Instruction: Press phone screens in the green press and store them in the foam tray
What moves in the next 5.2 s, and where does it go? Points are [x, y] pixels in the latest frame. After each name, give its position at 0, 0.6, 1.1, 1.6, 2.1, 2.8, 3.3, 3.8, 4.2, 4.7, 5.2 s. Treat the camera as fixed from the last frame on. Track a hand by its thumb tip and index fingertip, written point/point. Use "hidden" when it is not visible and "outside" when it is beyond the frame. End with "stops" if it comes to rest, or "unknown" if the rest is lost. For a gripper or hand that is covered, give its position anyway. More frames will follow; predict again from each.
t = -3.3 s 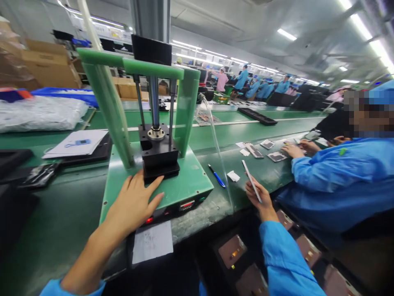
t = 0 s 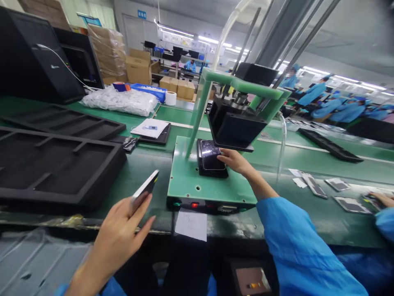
black phone screen with yellow tab: [144, 189] [169, 168] [178, 235] [217, 245] [222, 244] [216, 241] [225, 231] [214, 241] [214, 238] [214, 241] [212, 245]
left hand: [149, 217]/[150, 197] [175, 198]/[172, 175] [187, 263]/[168, 222] [183, 226]/[192, 214] [187, 226]/[197, 218] [189, 230]/[192, 246] [188, 239]/[203, 241] [201, 227]/[208, 219] [194, 249]/[196, 224] [195, 248]/[209, 239] [191, 227]/[188, 228]

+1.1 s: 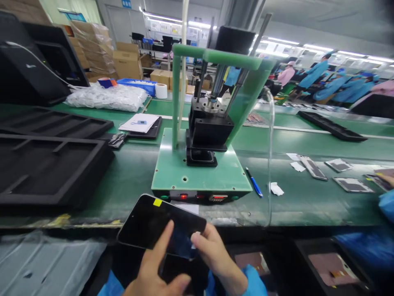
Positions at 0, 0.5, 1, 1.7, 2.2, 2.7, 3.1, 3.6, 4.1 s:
black phone screen with yellow tab: [162, 228] [198, 235] [203, 233] [196, 231] [207, 220] [187, 232] [194, 228] [195, 231] [192, 235]
left hand: [171, 254]/[153, 215] [161, 218]/[171, 205] [163, 217]/[175, 209] [166, 222]/[169, 237] [167, 231]/[182, 232] [175, 217]/[182, 209] [163, 241]/[173, 215] [168, 240]/[183, 229] [167, 218]/[164, 220]
right hand: [193, 238]/[183, 226] [218, 234]/[222, 243] [224, 235]/[235, 249] [224, 230]/[230, 242] [227, 219]/[225, 222] unknown

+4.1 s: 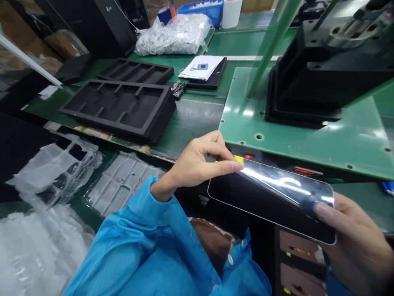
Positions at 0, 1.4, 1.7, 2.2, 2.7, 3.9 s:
black phone screen with yellow tab: [272, 197] [266, 187] [273, 190] [279, 194] [265, 192] [262, 196]
left hand: [247, 169]/[241, 170] [243, 159]/[245, 160] [242, 160]/[250, 162] [245, 169]/[253, 166] unknown
right hand: [305, 207]/[295, 193] [314, 199]/[292, 191] [325, 206]/[303, 198] [327, 210]/[312, 211] [309, 209]/[301, 212] [304, 212]/[291, 210]

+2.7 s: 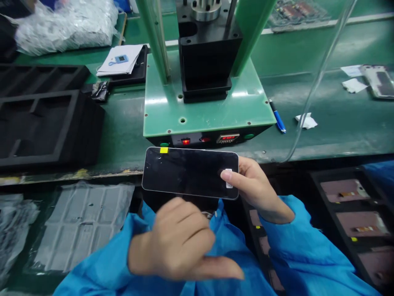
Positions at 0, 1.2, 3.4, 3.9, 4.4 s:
black phone screen with yellow tab: [190, 173] [186, 176] [76, 124] [71, 122] [71, 122]
right hand: [218, 174]/[219, 177] [212, 179]/[212, 179] [318, 120]/[312, 126] [296, 126]/[299, 119] [292, 117]/[303, 107]

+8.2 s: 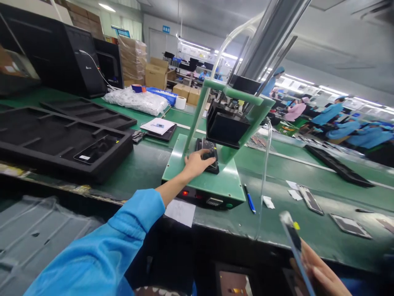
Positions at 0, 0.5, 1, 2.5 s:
black phone screen with yellow tab: [209, 154] [155, 194] [69, 236] [192, 210]
black phone screen with yellow tab: [297, 251] [224, 173] [205, 151] hidden
left hand: [216, 160]/[211, 154] [144, 207]/[155, 194] [72, 253]/[83, 230] [158, 207]/[166, 188]
right hand: [300, 250]/[288, 233] [231, 176]/[225, 168] [210, 155]/[210, 155] [206, 208]/[206, 212]

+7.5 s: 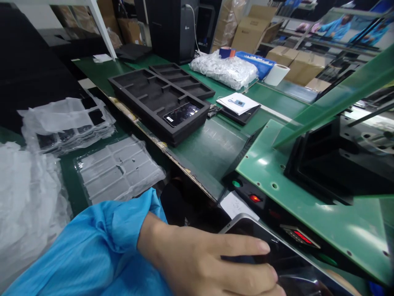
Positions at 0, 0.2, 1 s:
black phone screen with yellow tab: [283, 265] [283, 265] [266, 259]
left hand: outside outside [255, 220]/[245, 222]

